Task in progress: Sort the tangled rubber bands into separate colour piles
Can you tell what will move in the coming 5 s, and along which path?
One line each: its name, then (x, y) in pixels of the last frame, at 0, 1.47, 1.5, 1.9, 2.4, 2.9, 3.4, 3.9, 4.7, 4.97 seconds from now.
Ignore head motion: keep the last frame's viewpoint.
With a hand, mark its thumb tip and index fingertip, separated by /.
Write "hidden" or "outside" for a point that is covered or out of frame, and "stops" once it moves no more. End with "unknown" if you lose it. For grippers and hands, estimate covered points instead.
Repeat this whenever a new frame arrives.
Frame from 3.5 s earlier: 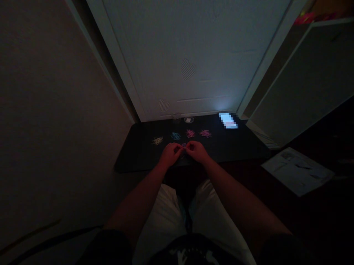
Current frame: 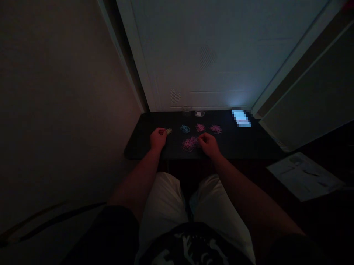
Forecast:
left hand: (165, 131)/(165, 131) (186, 150)/(186, 151) (186, 150)/(186, 151) (184, 143)/(184, 145) (191, 141)/(191, 141) (189, 139)/(189, 140) (190, 141)/(190, 141) stops

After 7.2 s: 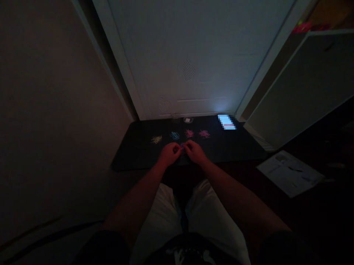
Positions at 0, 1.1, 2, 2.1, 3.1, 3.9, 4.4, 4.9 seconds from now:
yellow rubber band: hidden hidden hidden hidden (180, 148) (176, 146) (154, 141) (155, 139)
left hand: (181, 150)/(180, 151) (180, 150)/(179, 150) (180, 149)/(179, 149) (180, 149)/(179, 149) (181, 150)/(180, 150) (178, 148)/(177, 149) (154, 141)/(153, 142) (153, 139)/(154, 140)

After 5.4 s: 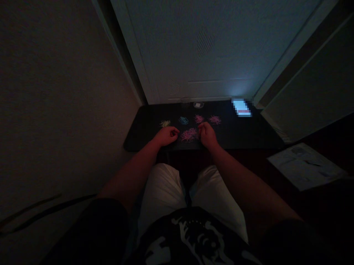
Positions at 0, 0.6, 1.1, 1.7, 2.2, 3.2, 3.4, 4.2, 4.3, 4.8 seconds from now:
left hand: (177, 137)/(179, 134) (173, 134)/(173, 131) (178, 140)/(178, 140) (178, 136)/(177, 137) (186, 133)/(185, 134) (189, 136)/(189, 137) stops
right hand: (202, 127)/(198, 129) (202, 128)/(200, 128) (201, 129)/(199, 129) (200, 130)/(198, 129) (200, 129)/(197, 130) (192, 136)/(191, 135) (192, 135)/(192, 135) stops

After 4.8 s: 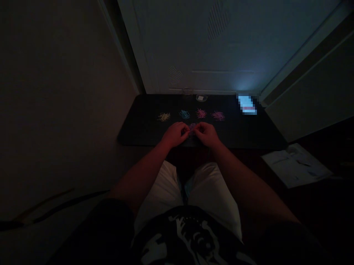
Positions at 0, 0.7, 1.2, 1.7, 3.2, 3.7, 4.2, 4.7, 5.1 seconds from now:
right hand: (195, 131)/(195, 132) (200, 126)/(201, 126) (197, 127)/(198, 128) unknown

